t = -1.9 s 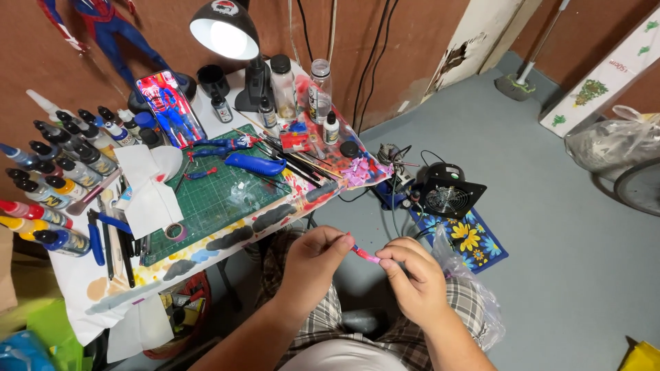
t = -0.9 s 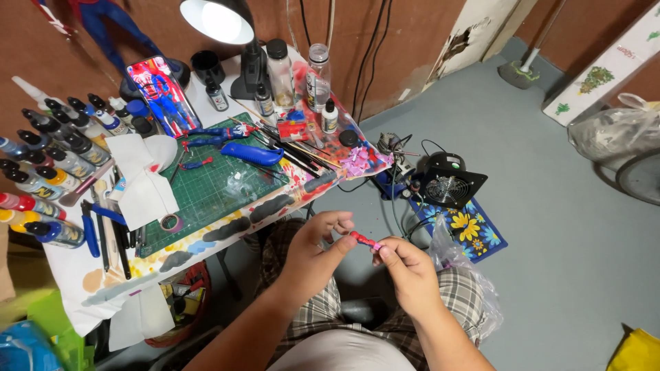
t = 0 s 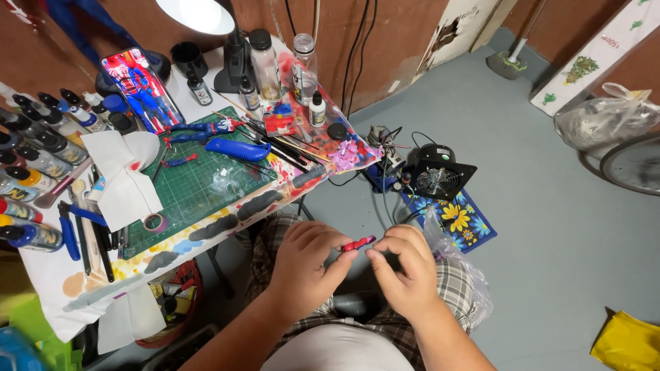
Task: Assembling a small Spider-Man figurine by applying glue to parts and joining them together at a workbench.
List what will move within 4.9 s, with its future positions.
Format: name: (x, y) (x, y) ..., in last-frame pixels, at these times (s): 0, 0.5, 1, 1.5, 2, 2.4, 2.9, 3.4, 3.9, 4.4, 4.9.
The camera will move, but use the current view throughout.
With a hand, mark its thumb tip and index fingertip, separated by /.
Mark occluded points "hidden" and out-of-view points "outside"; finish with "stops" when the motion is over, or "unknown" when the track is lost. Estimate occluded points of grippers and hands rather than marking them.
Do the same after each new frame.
red and blue figurine arm with white tip: (357, 244) (360, 247) (364, 244) (364, 247) (368, 250) (366, 250) (367, 243) (363, 232) (363, 238) stops
left hand: (353, 252)/(348, 246) (359, 256)/(352, 250) (355, 252)/(352, 251) (363, 253)/(357, 251) (368, 255)/(358, 256) (364, 255)/(358, 256) (354, 244)/(357, 250) (353, 239)/(354, 237) (357, 248)/(359, 246) (353, 246)/(364, 250) (350, 247)/(358, 254)

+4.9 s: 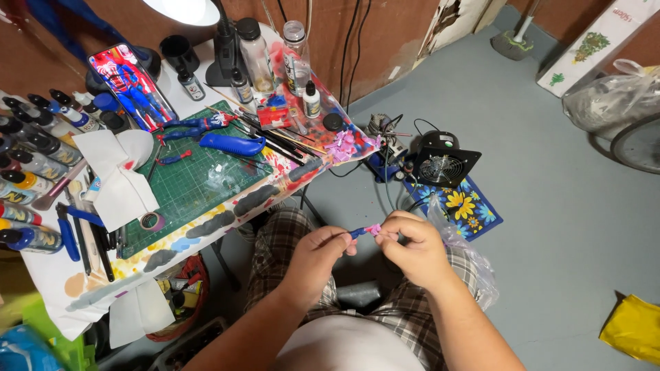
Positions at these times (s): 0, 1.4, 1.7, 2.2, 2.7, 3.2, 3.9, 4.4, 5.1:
red and blue figurine arm with white tip: (359, 233) (353, 239) (354, 242) (352, 239) (347, 231) (324, 215) (304, 196) (306, 197) (301, 189)
piece of pink masking tape: (373, 229) (369, 232) (371, 233) (369, 232) (365, 234) (374, 203) (353, 143) (345, 143) hidden
left hand: (346, 239)/(355, 245) (345, 245)/(341, 239) (344, 247)/(343, 242) (340, 239)/(339, 242) (322, 228)/(325, 238) (309, 222)/(308, 218) (291, 188)/(288, 192) (283, 184)/(282, 195) (285, 181)/(278, 190)
right hand: (378, 236)/(382, 243) (388, 237)/(375, 232) (375, 237)/(372, 243) (369, 235)/(370, 248) (365, 239)/(373, 252) (376, 205)/(374, 210) (354, 150)/(358, 147) (352, 150)/(346, 143) (353, 148)/(351, 145)

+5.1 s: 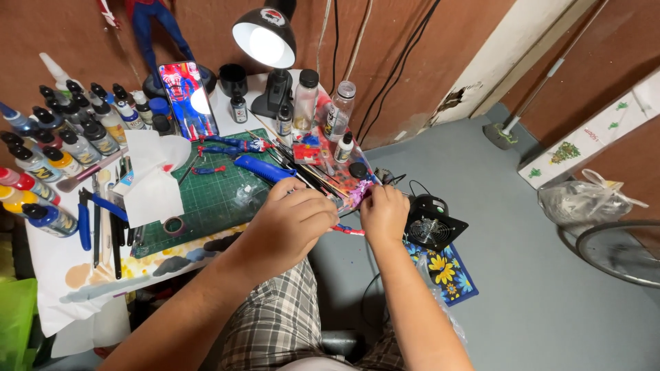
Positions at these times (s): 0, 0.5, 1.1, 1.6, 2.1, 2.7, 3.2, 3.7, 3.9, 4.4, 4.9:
red and blue figurine arm with white tip: (349, 230) (342, 225) (335, 227) (341, 254) (345, 274) (337, 252) (288, 216) (235, 176) stops
left hand: (335, 219)/(327, 226) (333, 220)/(324, 221) (328, 224)/(323, 220) (336, 247)/(334, 240) (346, 254)/(347, 263) (337, 255)/(341, 252) (290, 198)/(285, 210) (231, 154)/(232, 166) (229, 154)/(232, 161) (234, 156)/(234, 166) (232, 157)/(235, 160)
right hand: (373, 199)/(372, 196) (362, 203)/(369, 191) (367, 218)/(371, 226) (362, 242)/(354, 243) (345, 266)/(342, 273) (336, 260)/(332, 264) (354, 262)/(346, 260) (372, 306)/(369, 307) stops

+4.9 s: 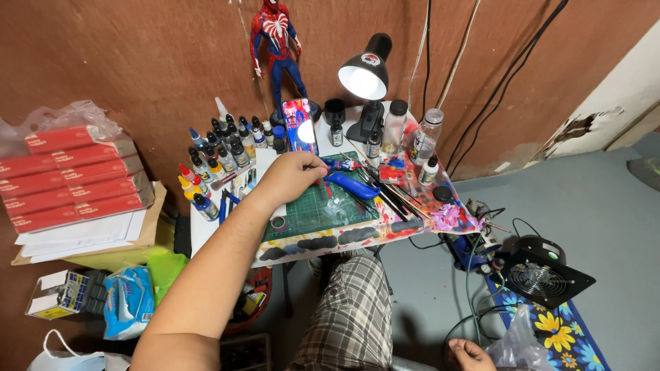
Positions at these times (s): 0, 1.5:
left hand: (326, 169)/(329, 173) (305, 182)/(308, 195)

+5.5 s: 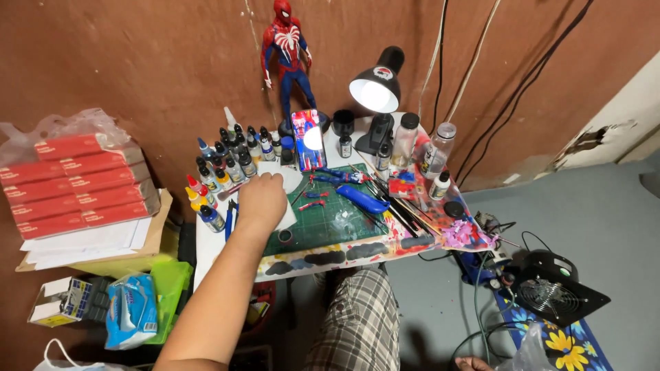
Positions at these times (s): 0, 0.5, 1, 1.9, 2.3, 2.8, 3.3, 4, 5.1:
red and blue figurine arm: (317, 194) (317, 194) (317, 194) (334, 196) (338, 202) (312, 195) stops
white paper tissue: (280, 206) (253, 191) (247, 190) stops
left hand: (282, 192)/(275, 189) (255, 174)/(257, 176) (295, 191)/(296, 196) (315, 191)/(314, 200) (319, 197)/(320, 205) (296, 192)/(290, 200) (288, 196)/(297, 204) (316, 203)/(317, 200) (312, 175)/(319, 177)

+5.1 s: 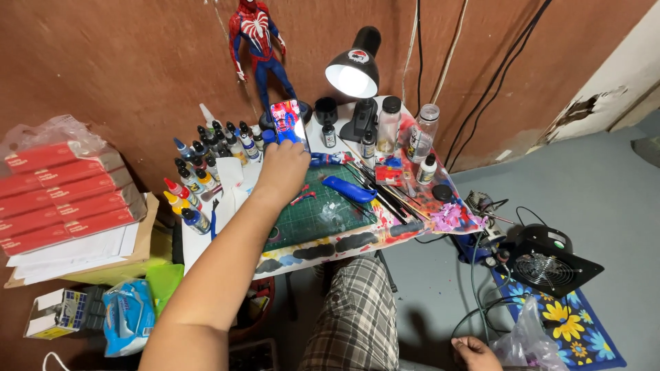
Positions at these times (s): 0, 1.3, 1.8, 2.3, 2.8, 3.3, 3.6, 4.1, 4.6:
red and blue figurine arm with white tip: (303, 197) (303, 197) (303, 197) (303, 197) (303, 197) (303, 196) (303, 201) (305, 253) (315, 266)
small armless Spider-Man figurine: (328, 159) (379, 283) (371, 286) (314, 276) (280, 267) (282, 262) (298, 265) (312, 273) (312, 282)
left hand: (296, 165)/(302, 167) (370, 301)/(374, 289) (372, 294)/(367, 300) (319, 288)/(325, 287) (288, 279)/(295, 278) (290, 275)/(294, 275) (300, 275)/(303, 278) (312, 281)/(292, 292) (315, 283)/(294, 296)
right hand: (453, 338)/(455, 349) (384, 293)/(380, 296) (379, 296)/(379, 301) (369, 265)/(367, 262) (312, 203)/(307, 191) (314, 198)/(315, 192) (316, 200)/(311, 193) (312, 251)/(303, 251) (326, 262)/(311, 262)

